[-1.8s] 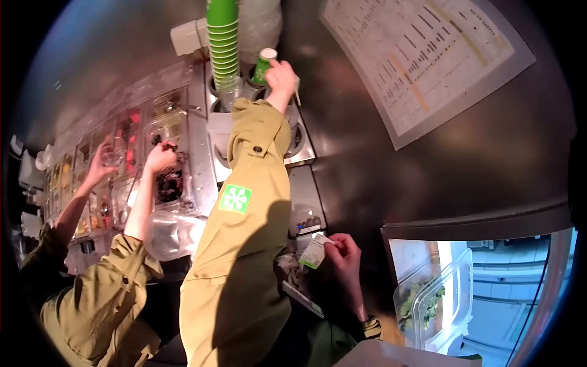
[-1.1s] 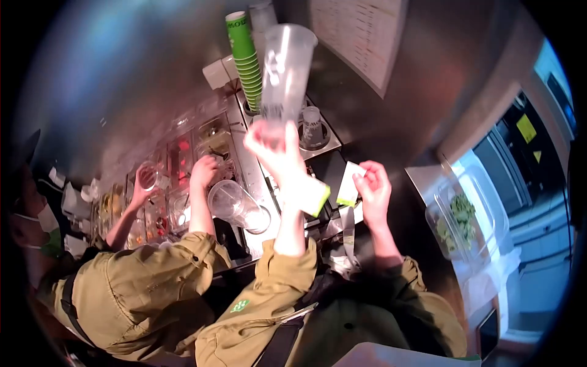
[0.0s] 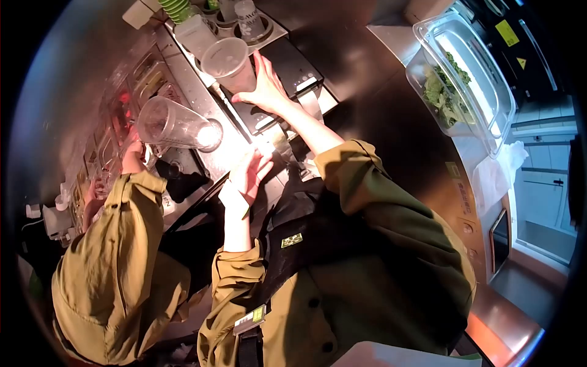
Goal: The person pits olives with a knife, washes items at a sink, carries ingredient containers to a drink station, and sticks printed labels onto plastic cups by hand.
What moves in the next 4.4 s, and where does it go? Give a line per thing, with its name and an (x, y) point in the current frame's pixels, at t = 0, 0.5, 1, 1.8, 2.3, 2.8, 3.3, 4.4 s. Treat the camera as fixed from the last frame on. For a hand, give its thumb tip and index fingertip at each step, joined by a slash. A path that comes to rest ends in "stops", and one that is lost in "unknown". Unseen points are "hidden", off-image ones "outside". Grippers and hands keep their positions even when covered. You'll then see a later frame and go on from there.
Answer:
white and green printed label: hidden hidden (327, 132) (325, 133) (326, 140) (321, 140) (292, 144) (295, 90)
white and green printed label: (235, 200) (275, 181) (288, 158) (293, 153) (302, 144) (300, 143) (160, 4) outside
label backing paper strip: (312, 106) (320, 121) (317, 114) (316, 107) (319, 103) (322, 105) (315, 116) (315, 116)
left hand: (250, 152)/(256, 148) (297, 138)/(303, 138) (310, 121)/(323, 120) (315, 122)/(320, 124) (320, 122)/(325, 121) (317, 128)/(323, 120) (206, 3)/(203, 5) outside
right hand: (238, 96)/(261, 54) (335, 135)/(334, 124) (330, 131)/(330, 118) (330, 126)/(333, 118) (330, 125)/(329, 118) (330, 128)/(330, 124) (304, 141)/(304, 129) (306, 88)/(308, 79)

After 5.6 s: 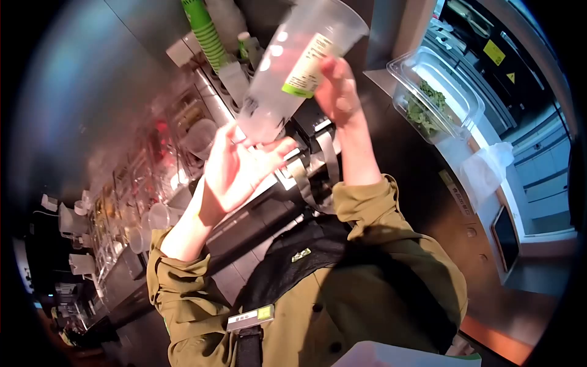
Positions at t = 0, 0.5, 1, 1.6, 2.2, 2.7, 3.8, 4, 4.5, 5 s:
tall frosted plastic cup: (298, 69) (306, 85) stops
tall frosted plastic cup: hidden hidden hidden hidden hidden (253, 46) (256, 34) (246, 16) (219, 26) (284, 68)
white and green printed label: (308, 66) (302, 102) stops
white and green printed label: hidden hidden hidden hidden (354, 183) (386, 214) (327, 131) (319, 120) (257, 35) (268, 71)
white and green printed label: hidden (244, 208) (286, 201) (306, 202) (313, 192) (245, 172) (214, 24) (213, 14) (142, 145) (227, 222)
label backing paper strip: (329, 158) (329, 158) (334, 158) (340, 164) (337, 158) (328, 151) stops
left hand: (234, 125)/(268, 129) (282, 176)/(290, 176) (311, 171)/(314, 169) (331, 170)/(333, 177) (341, 163)/(353, 167) (307, 158)/(302, 172) (254, 35)/(250, 24) (228, 9)/outside (170, 56)/(191, 62) (244, 155)/(271, 155)
right hand: (315, 61)/(304, 41) (319, 111)/(336, 95) (341, 176)/(343, 169) (354, 178)/(353, 167) (358, 174)/(359, 167) (389, 205)/(394, 197) (336, 129)/(337, 127) (331, 120)/(332, 117) (263, 26)/(275, 22) (272, 83)/(289, 47)

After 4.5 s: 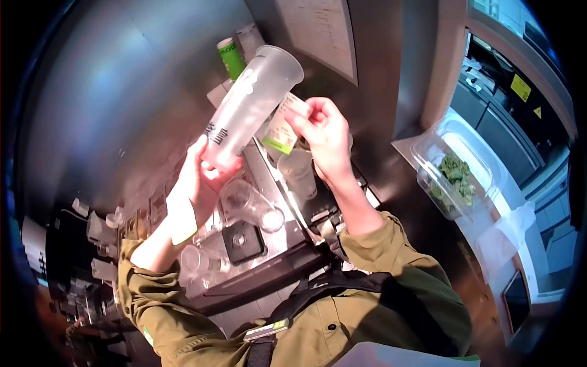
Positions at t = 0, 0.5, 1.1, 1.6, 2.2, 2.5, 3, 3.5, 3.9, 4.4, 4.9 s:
tall frosted plastic cup: (249, 106) (311, 155) (374, 185) (340, 185) (323, 175) stops
clear cup with white flower print: hidden hidden hidden hidden hidden hidden (269, 123) (254, 103) (199, 92) (215, 208) (299, 249)
white and green printed label: (284, 124) (295, 158) hidden hidden hidden hidden hidden hidden hidden hidden hidden
white and green printed label: hidden hidden hidden hidden hidden hidden hidden hidden (334, 227) (242, 236) (305, 235)
white and green printed label: (182, 217) (253, 281) (300, 255) (304, 213) (279, 284) (174, 166) (263, 120) (238, 103) (156, 126) (210, 313) (266, 307)
left hand: (205, 139)/(225, 141) (273, 228)/(298, 229) (305, 217)/(300, 210) (310, 184)/(274, 170) (291, 233)/(282, 216) (196, 132)/(199, 127) (272, 112)/(265, 106) (251, 91)/(239, 86) (184, 95)/(177, 92) (190, 249)/(213, 227) (279, 264)/(302, 261)
right hand: (289, 116)/(302, 108) (297, 180)/(315, 136) (356, 198)/(384, 178) (326, 206)/(350, 179) (330, 227)/(330, 224) (327, 223)/(327, 220) (328, 225)/(327, 220) (328, 224)/(327, 220) (330, 224)/(331, 222) (246, 236)/(257, 203) (307, 242)/(315, 215)

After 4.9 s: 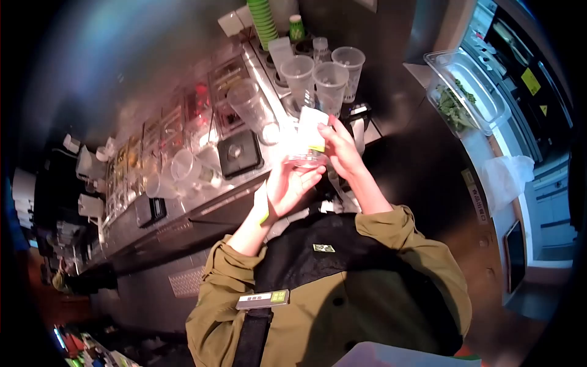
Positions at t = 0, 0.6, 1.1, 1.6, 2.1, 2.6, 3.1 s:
clear cup with white flower print: (305, 142) (291, 127) (292, 128) (292, 128) (292, 128) (292, 128) hidden
translucent plastic cup: (156, 186) (156, 186) (156, 186) (157, 189) (144, 191) (123, 214) (107, 232)
white and green printed label: (262, 204) (264, 216) (239, 235) (184, 222) (169, 218) (146, 239) (148, 236)
left hand: (284, 152)/(308, 153) (279, 186)/(281, 185) (238, 208)/(243, 207) (175, 195)/(159, 201) (166, 195)/(153, 194) (137, 218)/(121, 225) (116, 227)/(110, 238)
right hand: (315, 131)/(324, 114) (289, 147)/(308, 114) (293, 173)/(303, 154) (234, 203)/(233, 194) (178, 219)/(178, 211) (147, 238)/(152, 237) (147, 232)/(150, 236)

